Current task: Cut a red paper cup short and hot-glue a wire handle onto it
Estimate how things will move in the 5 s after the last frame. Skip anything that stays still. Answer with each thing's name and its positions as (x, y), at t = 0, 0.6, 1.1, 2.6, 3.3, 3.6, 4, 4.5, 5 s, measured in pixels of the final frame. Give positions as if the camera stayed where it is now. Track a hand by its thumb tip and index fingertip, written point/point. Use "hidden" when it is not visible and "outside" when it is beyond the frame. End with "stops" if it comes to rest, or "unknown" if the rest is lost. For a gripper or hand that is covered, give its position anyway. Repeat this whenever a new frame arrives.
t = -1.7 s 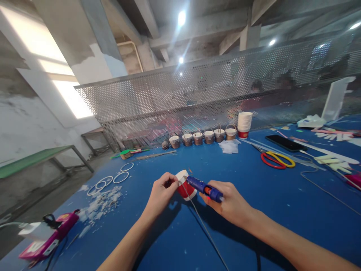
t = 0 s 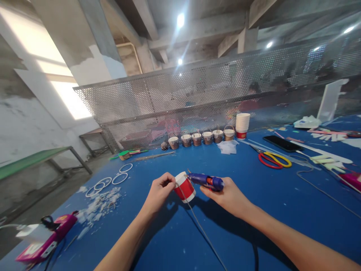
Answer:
short red paper cup: (184, 187) (183, 189) (179, 181) (181, 189) (180, 189) (180, 189) (183, 185) (181, 181) (178, 179)
blue hot glue gun: (206, 181) (209, 174) (212, 179) stops
long thin gray wire: (202, 228) (200, 228) (204, 232) (226, 246) (227, 248) (227, 250) (227, 248) (226, 249) (222, 246)
left hand: (174, 185)/(174, 188) (172, 185)/(172, 188) (173, 184)/(171, 187) (177, 189)/(179, 191) (174, 191)/(175, 194) (175, 188)/(175, 194) (177, 186)/(182, 186) (180, 187)/(181, 191) (179, 185)/(180, 190)
right hand: (202, 188)/(207, 195) (204, 180)/(208, 188) (211, 174)/(217, 172) (190, 184)/(187, 187) (189, 186)/(184, 185) (188, 188)/(184, 189) (187, 186)/(184, 188) (186, 188)/(184, 187) (187, 188)/(185, 190)

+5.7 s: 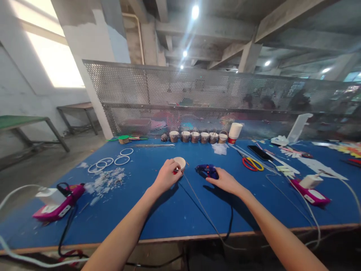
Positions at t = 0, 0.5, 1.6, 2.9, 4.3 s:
short red paper cup: (179, 165) (179, 166) (180, 171) (179, 173) (179, 174)
blue hot glue gun: (208, 171) (202, 167) (198, 180) stops
long thin gray wire: (202, 207) (201, 206) (193, 206) (192, 209) (192, 209)
left hand: (178, 170)/(179, 173) (179, 171)/(180, 174) (175, 174)/(178, 175) stops
right hand: (207, 177)/(210, 174) (199, 172)/(200, 174) (195, 184)/(198, 188) (195, 185)/(198, 189) (195, 185)/(201, 191)

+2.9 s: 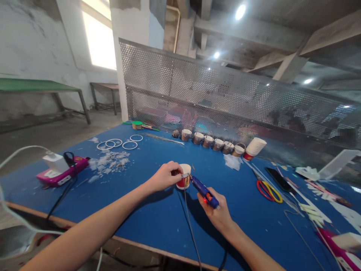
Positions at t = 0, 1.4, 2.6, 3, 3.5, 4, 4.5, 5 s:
short red paper cup: (184, 176) (183, 177) (183, 176) (183, 172) (185, 178) (185, 181) (185, 182) (185, 185)
blue hot glue gun: (205, 193) (205, 195) (208, 184) (207, 181) stops
long thin gray wire: (190, 222) (189, 223) (187, 223) (187, 224) (207, 230) (207, 231) (207, 232) (206, 236)
left hand: (178, 176)/(182, 178) (177, 177)/(179, 179) (175, 176)/(178, 179) (177, 176)/(178, 180) (180, 181)/(181, 186) (180, 182)/(182, 186) (178, 184)/(181, 189) (182, 182)/(184, 186)
right hand: (199, 195)/(201, 201) (200, 197)/(204, 205) (214, 180)/(218, 175) (182, 192)/(183, 188) (192, 184)/(190, 188) (193, 184)/(191, 187) (193, 184)/(191, 179) (189, 186)/(186, 188)

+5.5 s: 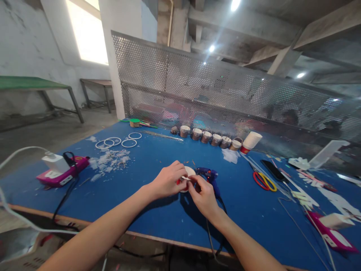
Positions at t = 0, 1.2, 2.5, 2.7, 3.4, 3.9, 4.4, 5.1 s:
short red paper cup: (187, 178) (184, 170) (181, 167) stops
blue hot glue gun: (208, 175) (210, 177) (198, 185) (199, 184) (201, 183) (201, 183) (204, 180) (206, 178)
long thin gray wire: (208, 225) (197, 216) (192, 212) stops
left hand: (185, 178)/(185, 182) (178, 171)/(181, 174) (177, 168)/(179, 171) (178, 167)/(178, 172) (176, 167)/(177, 171) (175, 167)/(177, 172) stops
right hand: (189, 182)/(187, 180) (213, 181)/(214, 177) (193, 187)/(196, 193) (194, 187)/(197, 191) (196, 185)/(199, 191) (196, 185)/(199, 191) (198, 183)/(202, 190) (200, 181)/(205, 188)

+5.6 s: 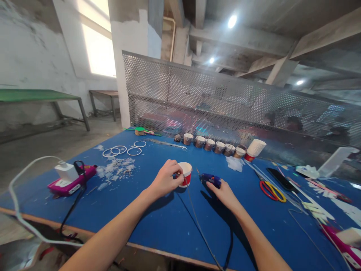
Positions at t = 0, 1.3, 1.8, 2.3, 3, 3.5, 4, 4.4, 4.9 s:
short red paper cup: (185, 175) (192, 182) (192, 185) (190, 184) (191, 181) stops
long thin gray wire: (199, 224) (219, 232) (220, 233) (218, 234) (217, 236) (218, 236) (217, 236) (214, 235) (209, 227)
left hand: (179, 175)/(180, 179) (188, 183)/(188, 189) (186, 184)/(186, 189) (184, 184)/(186, 190) (188, 184)/(187, 189) (189, 185)/(189, 189) (189, 183)/(189, 188) (189, 182)/(189, 187) (184, 176)/(187, 180)
right hand: (209, 181)/(211, 181) (199, 184)/(198, 188) (199, 185)/(197, 181) (198, 187)/(193, 188) (196, 188)/(194, 184) (197, 186)/(195, 191) (197, 187)/(195, 191) (196, 190)/(192, 193) (209, 187)/(203, 185)

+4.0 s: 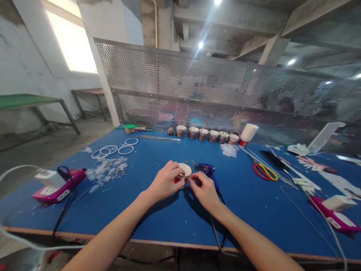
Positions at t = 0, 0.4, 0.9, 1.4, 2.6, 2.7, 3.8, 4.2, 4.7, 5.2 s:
short red paper cup: (184, 173) (184, 174) (182, 174) (181, 171) (176, 161) (176, 161) (177, 166) (180, 169) stops
long thin gray wire: (212, 221) (209, 221) (203, 215) (198, 207) (195, 204) (195, 205) (195, 211) (199, 212) (203, 217) (200, 208)
left hand: (182, 176)/(183, 180) (182, 175)/(183, 179) (176, 170)/(180, 173) (172, 169)/(176, 170) (177, 168)/(180, 171) (177, 169)/(180, 172) (177, 169)/(180, 172) (176, 170)/(180, 173) (174, 169)/(177, 173) (177, 168)/(175, 173)
right hand: (190, 178)/(189, 182) (189, 182)/(186, 185) (201, 177)/(195, 176) (212, 163)/(215, 165) (187, 173)/(185, 174) (182, 171)/(182, 174) (183, 176)/(180, 178) (188, 177)/(181, 168) (190, 184)/(181, 178) (206, 181)/(208, 180)

